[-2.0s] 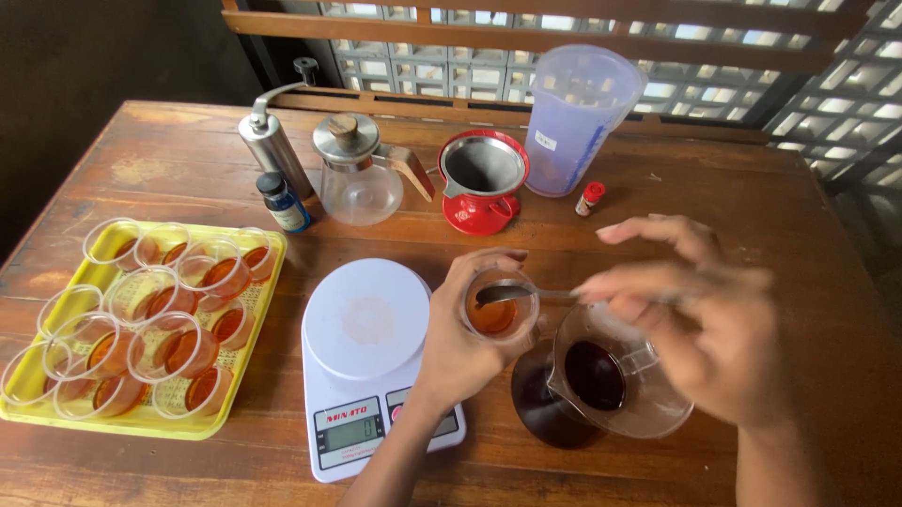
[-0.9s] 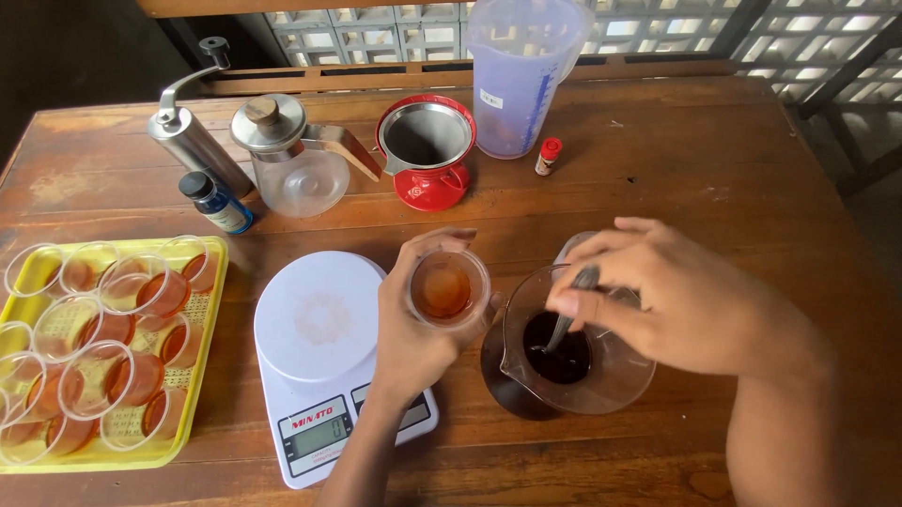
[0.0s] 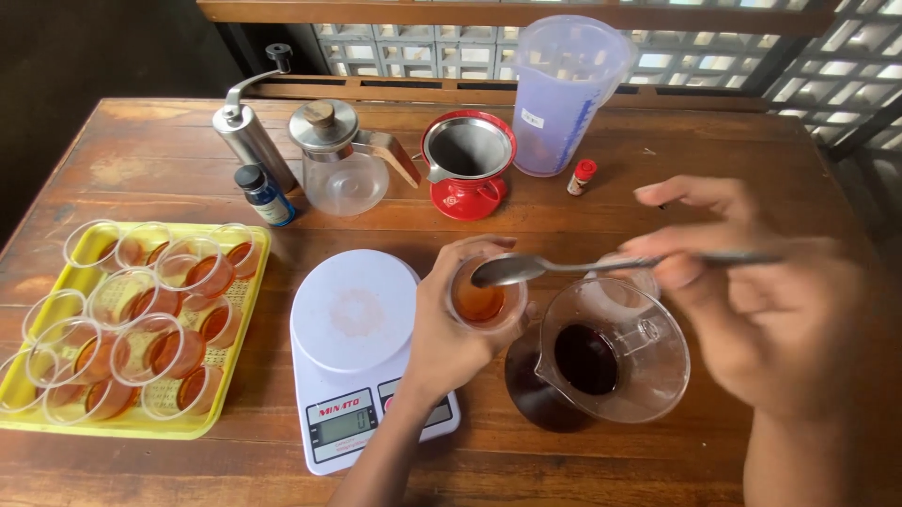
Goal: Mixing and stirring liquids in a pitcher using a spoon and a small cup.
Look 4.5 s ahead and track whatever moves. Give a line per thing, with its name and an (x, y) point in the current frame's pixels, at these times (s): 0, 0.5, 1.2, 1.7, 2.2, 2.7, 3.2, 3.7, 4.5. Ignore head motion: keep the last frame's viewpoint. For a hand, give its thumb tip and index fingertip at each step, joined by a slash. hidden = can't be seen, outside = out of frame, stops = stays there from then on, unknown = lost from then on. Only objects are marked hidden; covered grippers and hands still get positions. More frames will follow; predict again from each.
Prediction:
metal spoon: (613, 263) (647, 276) (638, 316) (686, 294) (645, 262) (588, 316) (691, 330) (642, 324) (581, 272)
right hand: (669, 263)/(642, 258) (717, 267)/(682, 253) (652, 289)/(642, 299) (729, 240)/(696, 250) (737, 242)/(695, 241) (626, 313)/(603, 308) (739, 302)/(713, 297) (672, 283)/(649, 311) (624, 250)/(597, 254)

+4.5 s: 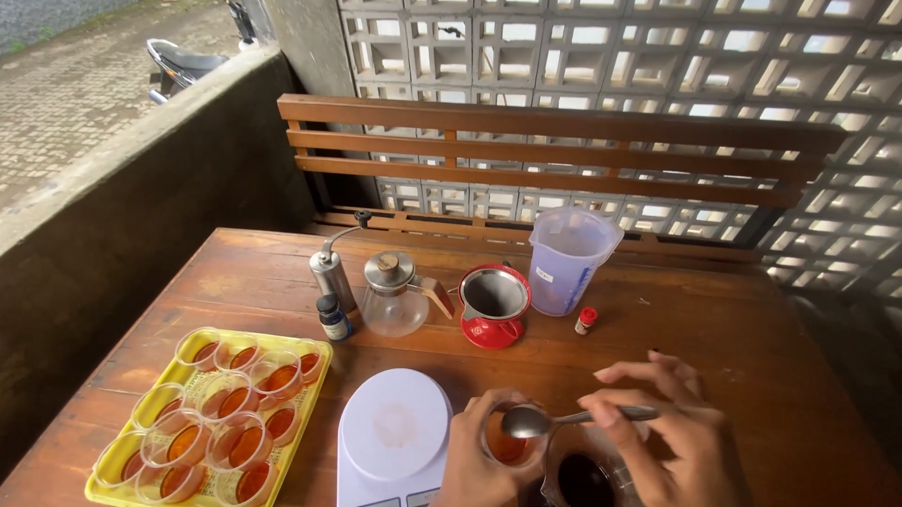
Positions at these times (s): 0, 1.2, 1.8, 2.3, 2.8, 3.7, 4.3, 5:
metal spoon: (575, 418) (661, 420) (565, 431) (636, 445) (688, 417) (673, 423) (662, 427) (677, 426)
right hand: (603, 406)/(586, 405) (674, 384)/(661, 393) (608, 438)/(598, 431) (649, 428)/(641, 431) (729, 375)/(707, 383) unknown

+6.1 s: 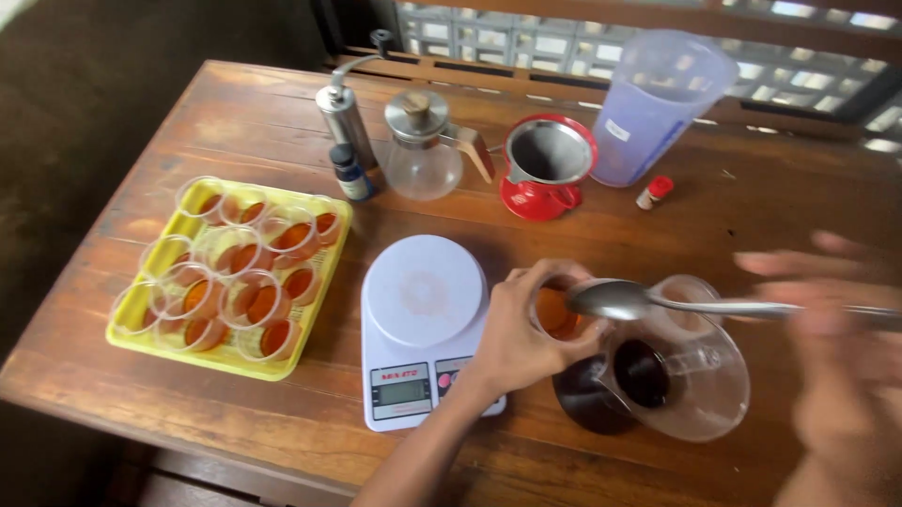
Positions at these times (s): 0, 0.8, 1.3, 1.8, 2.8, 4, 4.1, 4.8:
metal spoon: (719, 307) (663, 345) (805, 317) (636, 318) (783, 293) (687, 325) (727, 313) (654, 308)
right hand: (812, 311)/(766, 308) (679, 336)/(663, 333) (900, 288)/(841, 287) (688, 312)/(665, 314) (857, 247)/(809, 257) (709, 295)/(686, 304) (765, 274)/(731, 279) (706, 311)/(678, 305)

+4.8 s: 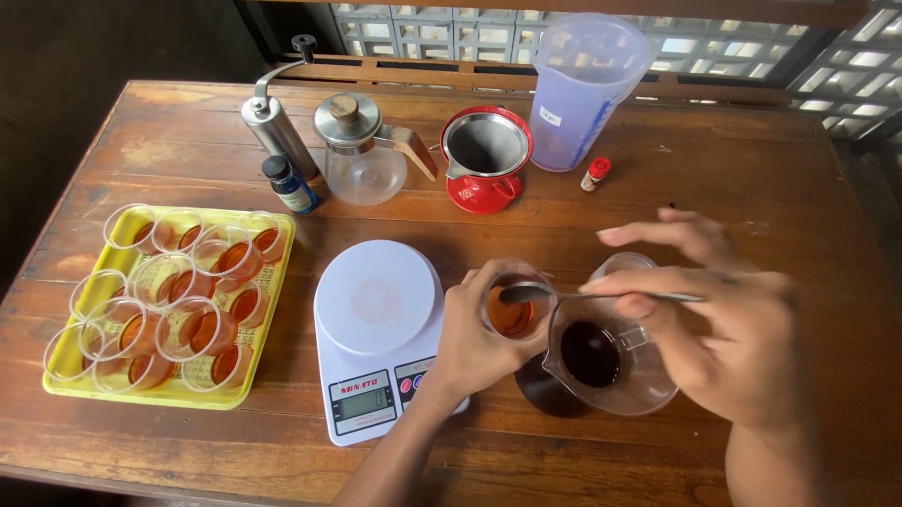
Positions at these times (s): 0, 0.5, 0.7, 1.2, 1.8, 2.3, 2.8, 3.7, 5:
metal spoon: (585, 294) (610, 322) (615, 309) (678, 263) (709, 278) (606, 318) (677, 239) (634, 309) (703, 254)
right hand: (631, 292)/(607, 289) (614, 299)/(620, 321) (615, 289)/(635, 314) (741, 225)/(713, 235) (781, 243)/(740, 250) (603, 295)/(604, 310) (741, 190)/(713, 206) (644, 279)/(628, 284) (808, 193)/(776, 178)

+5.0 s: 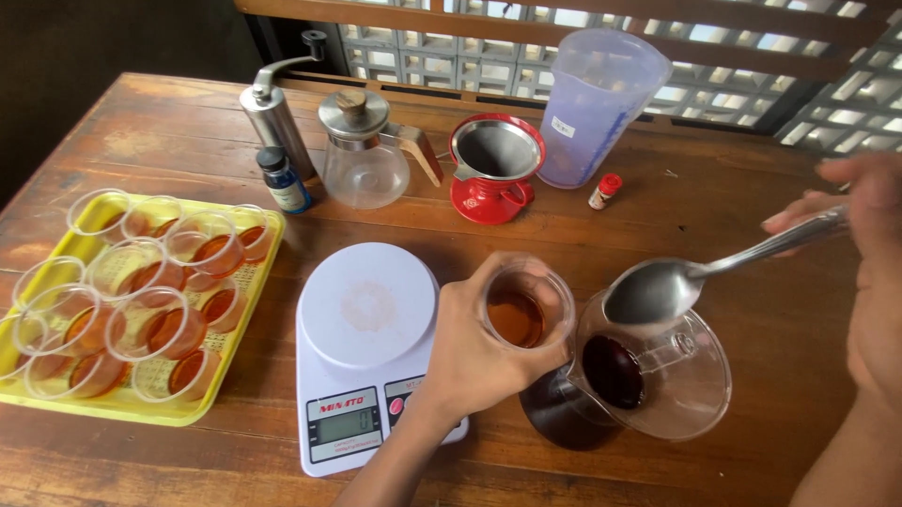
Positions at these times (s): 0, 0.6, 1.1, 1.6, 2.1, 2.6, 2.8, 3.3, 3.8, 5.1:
metal spoon: (740, 258) (629, 351) (752, 276) (668, 284) (624, 336) (633, 337) (636, 317) (702, 294) (709, 245) (638, 336)
left hand: (564, 333)/(547, 279) (562, 330)/(542, 273) (559, 332)/(539, 276) (568, 320)/(548, 279) (563, 326)/(542, 277) (563, 326)/(543, 276) (565, 326)/(544, 276) (560, 326)/(542, 279) (567, 323)/(550, 282) (566, 362)/(564, 314)
right hand: (865, 185)/(822, 175) (632, 341)/(600, 326) (849, 209)/(820, 211) (765, 277)/(738, 267) (632, 321)/(619, 314) (639, 310)/(627, 312) (641, 305)/(622, 298) (734, 236)/(710, 239) (817, 207)/(782, 207) (636, 316)/(610, 293)

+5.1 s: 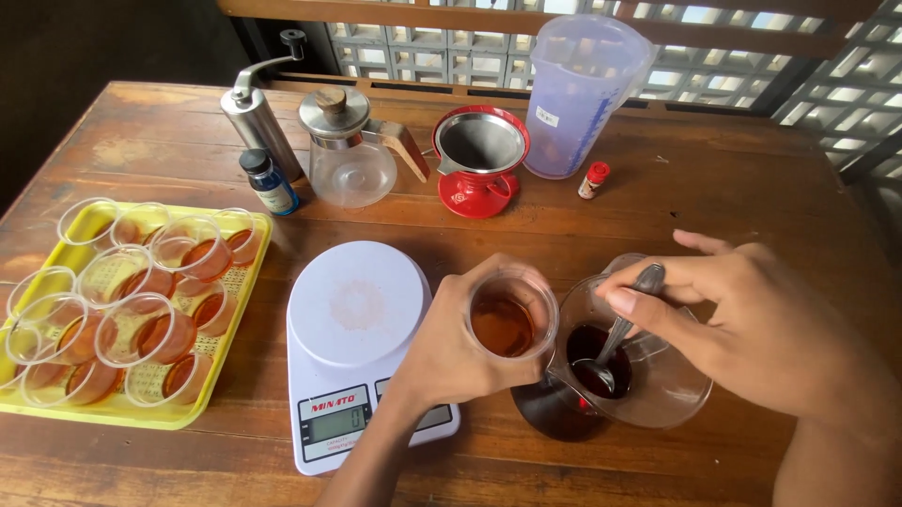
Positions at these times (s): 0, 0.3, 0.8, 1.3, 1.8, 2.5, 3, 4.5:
metal spoon: (622, 325) (670, 288) (665, 272) (641, 321) (709, 266) (736, 252) (632, 314) (619, 321)
right hand: (618, 306)/(593, 283) (709, 239)/(681, 232) (744, 254)/(702, 245) (662, 290)/(644, 292) (762, 199)/(731, 208) (848, 207)/(808, 229) (634, 280)/(608, 284) (623, 300)/(616, 312)

